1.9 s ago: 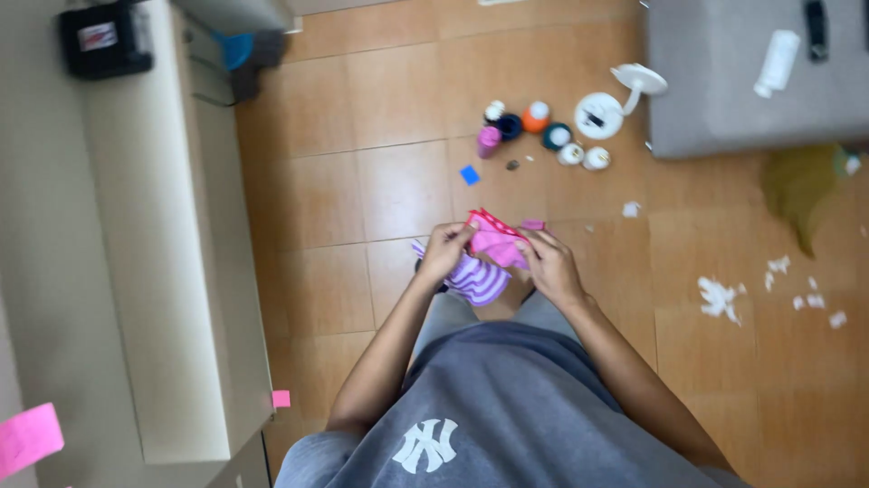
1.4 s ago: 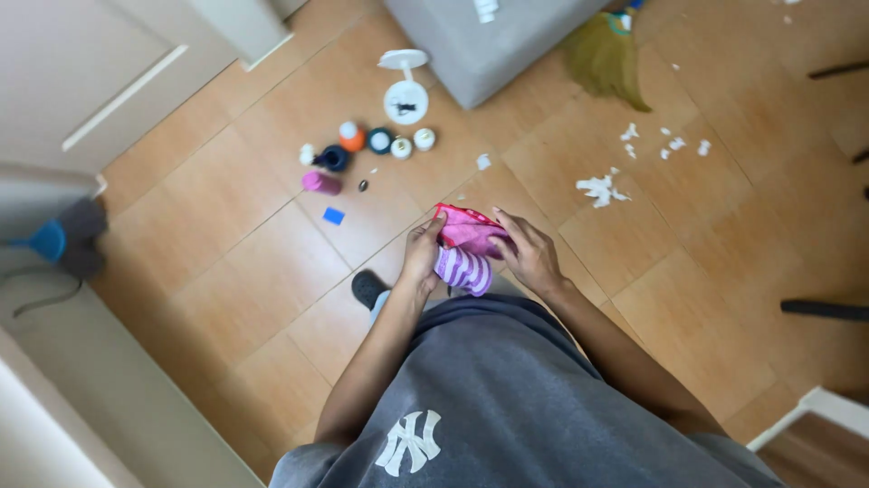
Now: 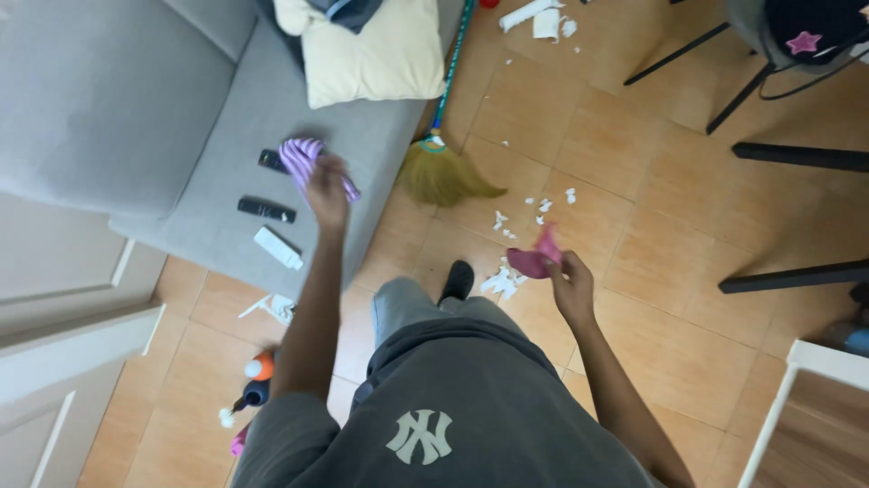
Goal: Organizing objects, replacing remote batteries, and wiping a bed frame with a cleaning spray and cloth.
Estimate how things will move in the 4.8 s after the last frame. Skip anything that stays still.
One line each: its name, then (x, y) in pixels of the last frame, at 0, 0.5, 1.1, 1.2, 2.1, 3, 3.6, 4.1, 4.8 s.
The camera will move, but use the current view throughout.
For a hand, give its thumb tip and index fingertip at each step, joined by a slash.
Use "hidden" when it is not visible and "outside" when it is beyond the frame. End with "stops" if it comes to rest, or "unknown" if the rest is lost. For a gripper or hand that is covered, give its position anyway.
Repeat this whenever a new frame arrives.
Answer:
pink cloth with red trim: (535, 256) (514, 126) (504, 36) (491, 24) (495, 51) outside (723, 46) (659, 246) (539, 392)
purple striped cloth: (310, 164) (342, 162) stops
red spray bottle with white nozzle: (489, 3) (489, 3) (489, 3) (489, 3) (489, 3) outside (668, 4) (596, 139) (498, 361)
left hand: (335, 171)/(336, 162) (486, 109)/(514, 113) (494, 39)/(494, 45) (490, 29)/(485, 37) (504, 52)/(497, 60) outside outside/(613, 40) (651, 242)/(630, 262) (538, 354)/(511, 394)
right hand: (553, 259)/(553, 261) (554, 91)/(548, 90) (557, 2)/outside outside outside outside outside/(628, 57) (592, 155)/(557, 177) (505, 382)/(477, 412)

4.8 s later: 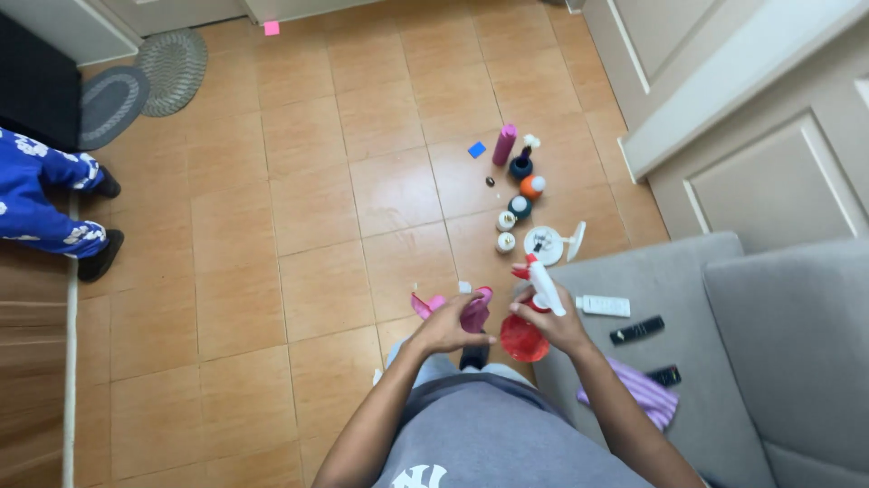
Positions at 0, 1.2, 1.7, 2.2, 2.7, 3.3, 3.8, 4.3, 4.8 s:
pink cloth with red trim: (464, 310) outside outside outside outside outside outside outside outside
red spray bottle with white nozzle: (530, 320) (438, 114) (426, 50) (418, 8) (449, 11) outside (489, 23) outside outside
left hand: (490, 343)/(481, 293) outside outside outside outside outside outside outside outside
right hand: (512, 306)/(516, 268) outside outside outside outside outside outside outside outside

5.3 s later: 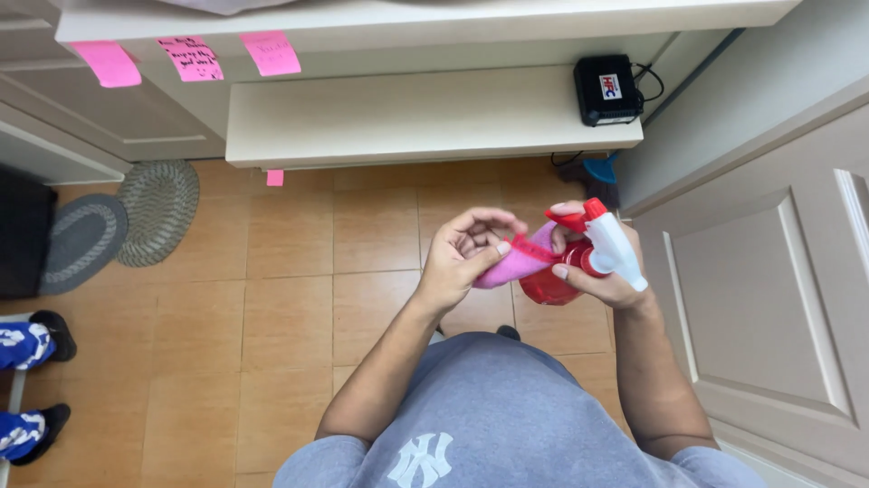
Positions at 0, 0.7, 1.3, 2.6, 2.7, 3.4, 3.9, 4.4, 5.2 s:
pink cloth with red trim: (517, 259) (491, 213) (483, 200) (520, 198) (507, 214) (451, 228) (505, 173) (527, 201) (549, 211)
red spray bottle with white nozzle: (570, 263) (533, 234) (517, 229) (558, 214) (548, 209) (548, 229) (562, 217) (605, 228) (609, 189)
left hand: (509, 248)/(511, 216) (476, 246)/(480, 224) (480, 215)/(492, 199) (513, 218)/(526, 195) (515, 217)/(521, 193) (428, 192)/(441, 181) (467, 153)/(472, 117) (494, 145)/(491, 114) (541, 202)/(531, 180)
right hand: (553, 270)/(554, 211) (510, 230)/(524, 171) (489, 226)/(506, 173) (531, 214)/(546, 149) (521, 205)/(538, 140) (508, 230)/(501, 174) (532, 195)/(561, 135) (582, 209)/(607, 144) (571, 177)/(589, 114)

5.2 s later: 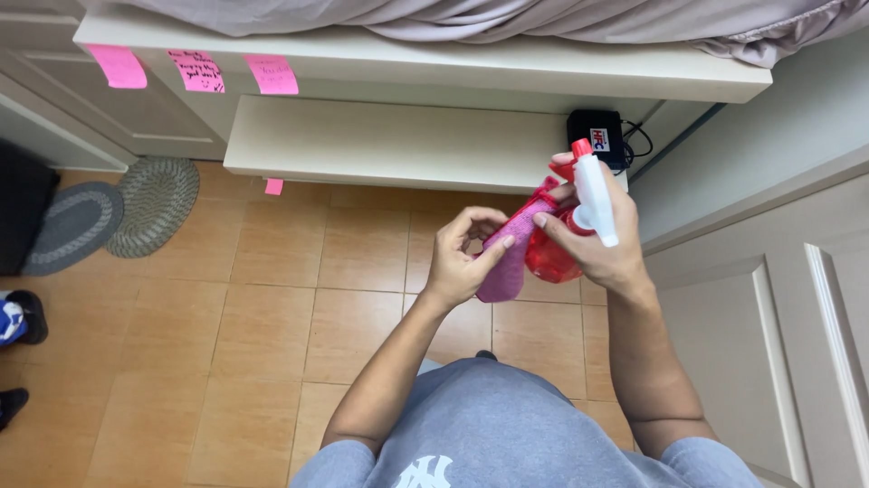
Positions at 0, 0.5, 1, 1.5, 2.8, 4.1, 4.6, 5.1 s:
pink cloth with red trim: (512, 247) (487, 195) (475, 189) (479, 204) (525, 210) (489, 205) (535, 231) (533, 239)
red spray bottle with white nozzle: (566, 233) (530, 200) (513, 194) (531, 198) (578, 208) (596, 221) (665, 235) (665, 234)
left hand: (508, 238)/(500, 216) (471, 238)/(462, 216) (451, 239)/(442, 232) (479, 249)/(478, 234) (511, 274)/(509, 265) (399, 211)/(407, 206) (422, 233)/(429, 229) (425, 252)/(435, 246)
right hand: (534, 218)/(554, 163) (505, 188)/(529, 127) (493, 183)/(518, 121) (512, 190)/(535, 127) (544, 199)/(570, 135) (591, 190)/(645, 148) (656, 213)/(696, 161) (652, 211)/(681, 160)

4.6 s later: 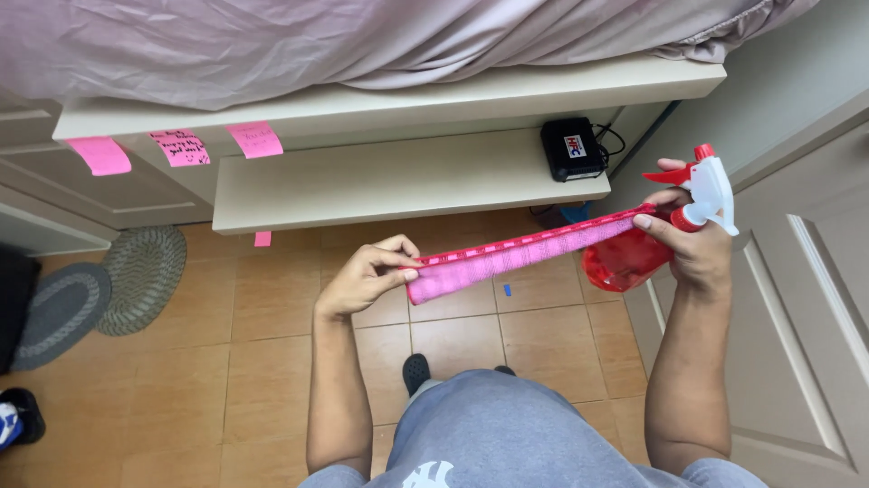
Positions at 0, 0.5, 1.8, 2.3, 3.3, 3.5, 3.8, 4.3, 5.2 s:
pink cloth with red trim: (523, 253) (522, 262) (429, 303) (403, 292) (488, 245) (499, 253) (509, 237) (474, 247) (374, 217)
red spray bottle with white nozzle: (645, 240) (646, 238) (486, 237) (451, 226) (556, 276) (583, 292) (601, 284) (515, 270) (481, 273)
left hand: (413, 270)/(420, 266) (420, 290)/(428, 283) (414, 238)/(407, 226) (389, 237)/(388, 220) (500, 220)/(490, 207) (509, 230)/(501, 216) (492, 209)/(482, 200) (482, 231)/(485, 217) (363, 228)/(371, 208)
right hand: (634, 220)/(662, 168) (630, 218)/(648, 167) (442, 233)/(476, 154) (408, 233)/(449, 144) (531, 293)/(524, 224) (542, 309)/(523, 251) (562, 286)/(568, 216) (485, 258)/(503, 189) (461, 242)/(477, 200)

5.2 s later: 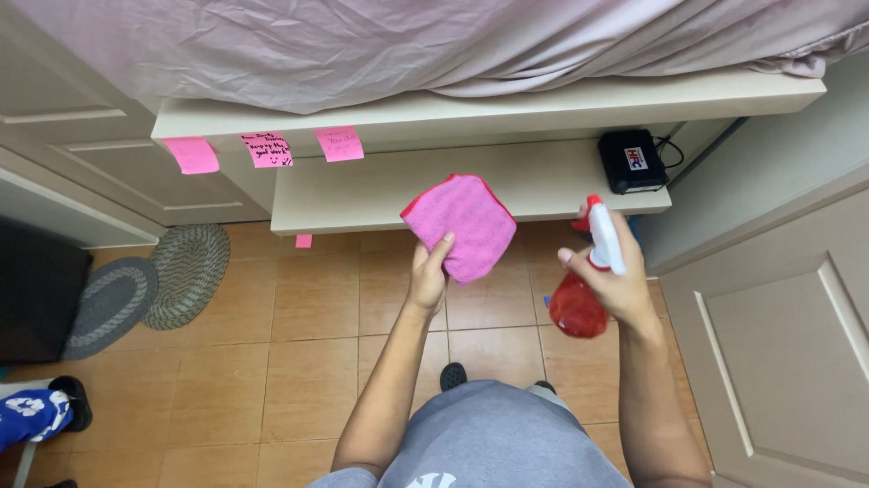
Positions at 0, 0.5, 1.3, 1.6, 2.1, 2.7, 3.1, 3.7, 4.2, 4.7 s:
pink cloth with red trim: (460, 225) (534, 260) (633, 107) (651, 113) (696, 149) (671, 280) (634, 323) (521, 317) (487, 321) (496, 294)
red spray bottle with white nozzle: (584, 287) (603, 352) outside outside outside outside (846, 186) (668, 193) (652, 211) (565, 258)
left hand: (451, 236)/(455, 216) (525, 257)/(530, 239) (667, 80)/(658, 73) (677, 85)/(665, 69) (707, 127)/(699, 123) (669, 256)/(662, 251) (626, 300)/(619, 298) (514, 296)/(514, 293) (481, 299)/(482, 296) (482, 283)/(483, 268)
right hand: (563, 255)/(581, 213) (573, 327)/(573, 281) (831, 260)/(832, 223) (845, 171)/(831, 158) (851, 130)/(831, 129) (857, 133)/(847, 140) (826, 125)/(811, 121) (654, 136)/(653, 137) (644, 154)/(644, 154) (534, 223)/(529, 195)

